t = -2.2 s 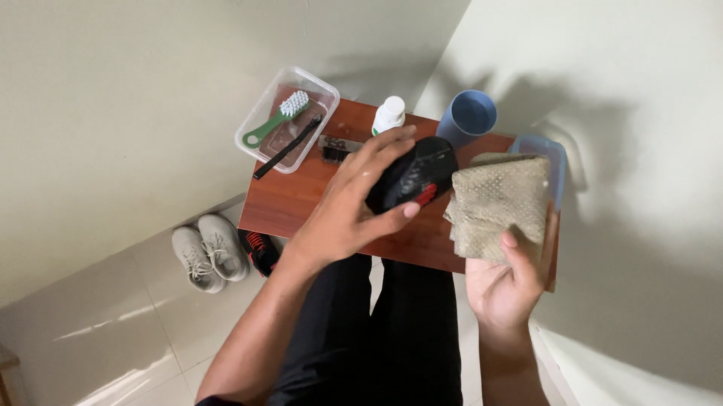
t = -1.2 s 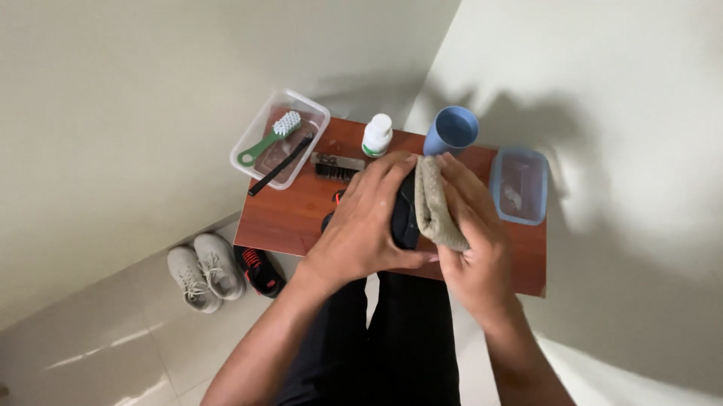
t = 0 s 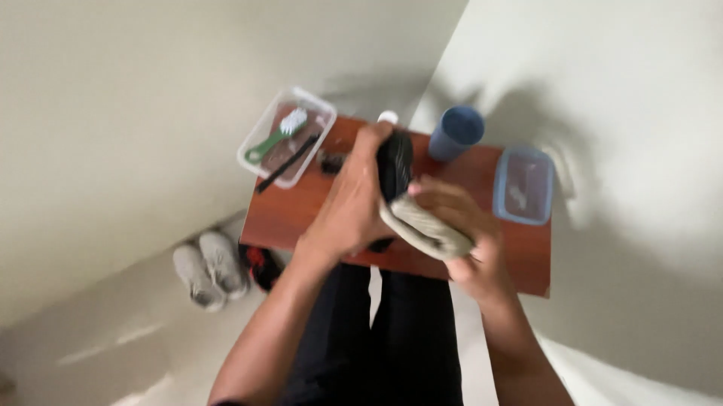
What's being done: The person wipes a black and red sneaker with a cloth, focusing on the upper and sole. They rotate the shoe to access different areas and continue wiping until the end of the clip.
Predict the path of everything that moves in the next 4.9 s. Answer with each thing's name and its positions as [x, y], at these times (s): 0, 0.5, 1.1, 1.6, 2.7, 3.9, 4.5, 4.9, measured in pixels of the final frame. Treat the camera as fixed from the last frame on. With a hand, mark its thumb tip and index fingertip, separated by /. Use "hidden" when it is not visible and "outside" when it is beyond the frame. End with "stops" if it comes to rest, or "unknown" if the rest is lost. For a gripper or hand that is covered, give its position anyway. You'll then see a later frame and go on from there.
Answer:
black and red sneaker: [392, 175] [402, 192] [397, 181] [401, 183] [404, 197] [398, 193] stops
folded beige cloth: [427, 228] [451, 186] [433, 204] [436, 189] [481, 203] [485, 231] [442, 239] [488, 203]
left hand: [422, 203]/[393, 123] [436, 235]/[418, 142] [428, 230]/[408, 138] [427, 229]/[417, 138] [402, 156]/[424, 132] [400, 132]/[405, 124] [403, 138]/[408, 133] [405, 143]/[418, 134]
right hand: [431, 236]/[421, 217] [448, 184]/[450, 176] [421, 208]/[429, 196] [435, 199]/[437, 177] [490, 200]/[492, 171] [469, 238]/[492, 213] [423, 225]/[452, 225] [468, 194]/[519, 189]

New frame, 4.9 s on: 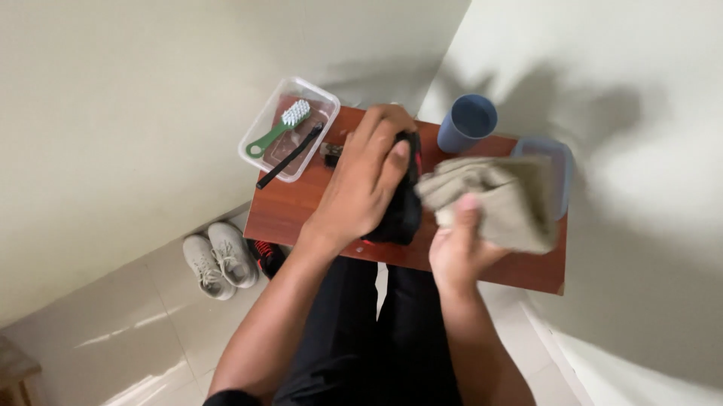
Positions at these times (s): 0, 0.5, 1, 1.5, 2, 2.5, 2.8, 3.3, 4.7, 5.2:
black and red sneaker: [399, 192] [384, 185] [383, 186] [383, 177] [391, 172] [394, 182] [391, 190] [409, 204] [429, 216] [437, 224]
folded beige cloth: [495, 201] [503, 168] [491, 222] [446, 192] [432, 171] [467, 184] [472, 178] [454, 194] [423, 192] [522, 222]
left hand: [405, 140]/[420, 130] [371, 147]/[385, 127] [363, 133]/[392, 124] [343, 127]/[387, 115] [363, 142]/[400, 129] [417, 223]/[403, 130] [409, 244]/[405, 169] [412, 247]/[382, 191] [385, 249]/[374, 199] [379, 240]/[376, 199]
right hand: [474, 191]/[528, 186] [473, 206]/[509, 170] [519, 222]/[540, 203] [423, 211]/[482, 184] [422, 192]/[407, 184] [459, 206]/[450, 199] [469, 192]/[470, 180] [450, 211]/[435, 203] [422, 165]/[437, 155] [527, 219]/[547, 188]

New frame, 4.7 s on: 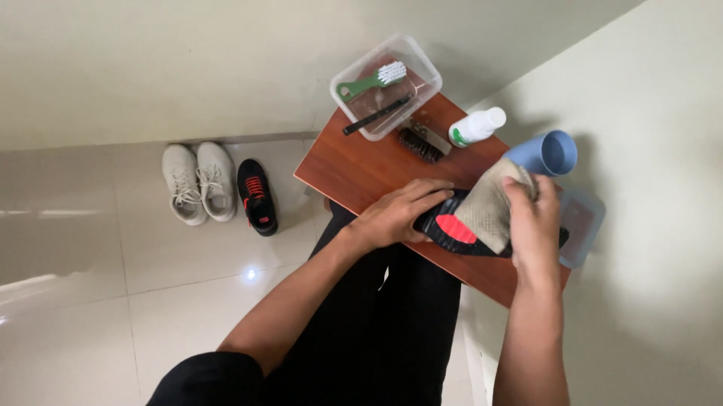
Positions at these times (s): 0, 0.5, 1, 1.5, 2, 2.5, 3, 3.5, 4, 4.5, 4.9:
black and red sneaker: [480, 226] [481, 236] [485, 232] [479, 242] [480, 240] [482, 223] [498, 220] [498, 214] stops
folded beige cloth: [494, 203] [578, 263] [459, 265] [451, 278] [497, 300] [532, 276] [521, 270] [489, 248] [396, 186] [386, 172] [386, 172]
left hand: [431, 242]/[452, 193] [430, 232]/[446, 192] [431, 234]/[438, 189] [428, 240]/[420, 190] [438, 225]/[423, 202] [438, 195]/[418, 187] [465, 239]/[478, 206] [503, 258]/[510, 214] [403, 181]/[405, 158] [430, 213]/[431, 191] [457, 238]/[471, 231]
right hand: [510, 179]/[519, 175] [589, 263]/[613, 243] [464, 269]/[491, 258] [462, 280]/[479, 266] [508, 302]/[522, 289] [549, 270]/[566, 263] [530, 271]/[555, 265] [502, 249]/[519, 232] [413, 186]/[433, 158] [443, 199]/[451, 176] [526, 246]/[537, 233]

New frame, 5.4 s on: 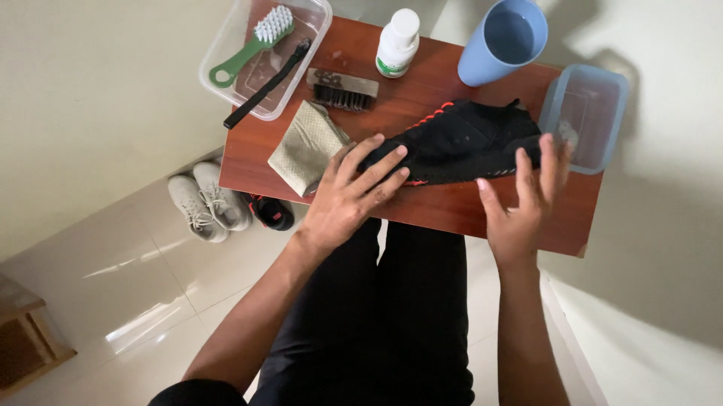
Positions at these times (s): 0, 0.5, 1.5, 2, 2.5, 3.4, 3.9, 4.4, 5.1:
black and red sneaker: [454, 144] [452, 140] [489, 116] [483, 127] [477, 134] [507, 141] [451, 128] [393, 113] [410, 111]
left hand: [394, 188]/[412, 169] [386, 182]/[408, 145] [460, 180]/[427, 108] [451, 186]/[429, 121] [444, 183]/[433, 124] [460, 189]/[468, 155] [387, 180]/[393, 146] [329, 192]/[310, 144] [307, 176]/[321, 156]
right hand: [484, 174]/[517, 149] [436, 184]/[460, 143] [449, 179]/[512, 152] [437, 181]/[504, 158] [430, 189]/[540, 153] [453, 175]/[538, 128] [397, 167]/[436, 119] [342, 146]/[355, 106] [326, 149]/[383, 92]

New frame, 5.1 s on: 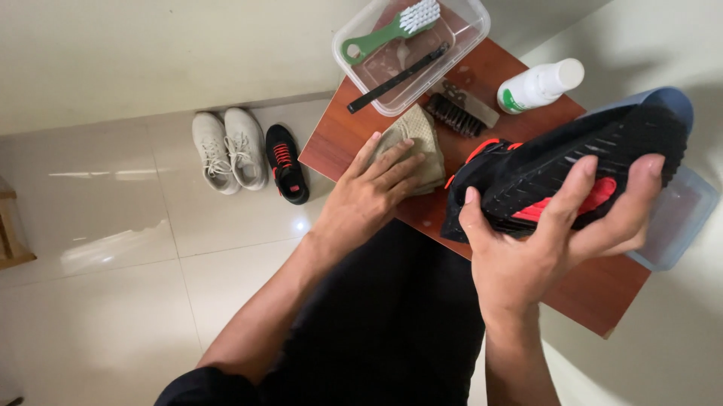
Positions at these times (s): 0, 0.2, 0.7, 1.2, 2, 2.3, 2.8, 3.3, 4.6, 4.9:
black and red sneaker: [559, 171] [560, 174] [579, 183] [629, 220] [678, 227] [659, 220] [667, 233] [642, 234] [682, 252] [671, 252]
folded beige cloth: [411, 151] [411, 151] [429, 157] [561, 139] [621, 222] [579, 289] [606, 310] [567, 279] [658, 352] [535, 254]
left hand: [399, 184]/[423, 170] [395, 180]/[410, 173] [406, 174]/[430, 169] [543, 165]/[493, 111] [641, 229]/[631, 155] [665, 253]/[658, 251] [663, 249]/[627, 244] [599, 214]/[567, 215] [698, 285]/[650, 267] [580, 195]/[550, 186]
right hand: [475, 183]/[589, 161] [480, 178]/[588, 160] [493, 186]/[610, 166] [537, 213]/[671, 230] [578, 227]/[687, 232] [606, 233]/[658, 226] [609, 243]/[662, 270] [575, 266]/[631, 277] [614, 268]/[661, 303] [582, 239]/[685, 310]

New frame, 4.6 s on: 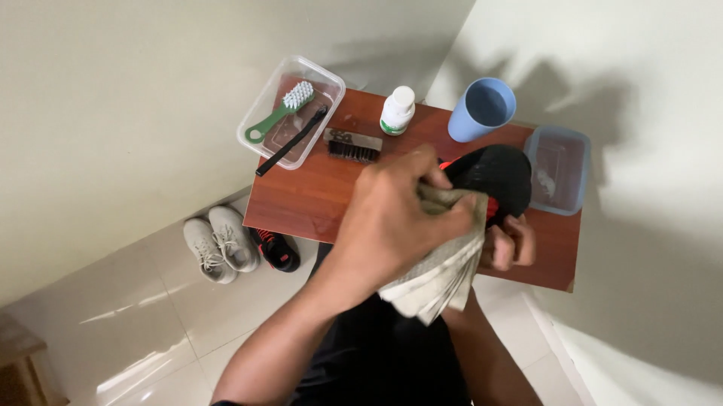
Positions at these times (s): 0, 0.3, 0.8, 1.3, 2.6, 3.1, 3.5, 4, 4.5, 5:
black and red sneaker: [488, 186] [494, 190] [484, 190] [477, 189] [490, 224] [467, 210] [452, 205] [447, 212] [438, 218] [438, 218]
folded beige cloth: [441, 255] [381, 224] [353, 207] [352, 203] [328, 197] stops
left hand: [469, 202]/[434, 202] [399, 172]/[379, 174] [369, 186]/[349, 176] [360, 188]/[349, 162] [513, 268]/[511, 222] [415, 212]/[409, 181] [433, 221]/[420, 206] [433, 229]/[428, 217] [429, 242]/[428, 214] [424, 240]/[427, 220]
right hand: [454, 215]/[496, 228] [442, 205]/[518, 228] [436, 207]/[523, 226] [430, 206]/[517, 222] [504, 238]/[579, 188] [521, 215]/[568, 191] [504, 221]/[546, 187] [433, 224]/[442, 196] [440, 231]/[453, 203] [433, 222]/[436, 204]

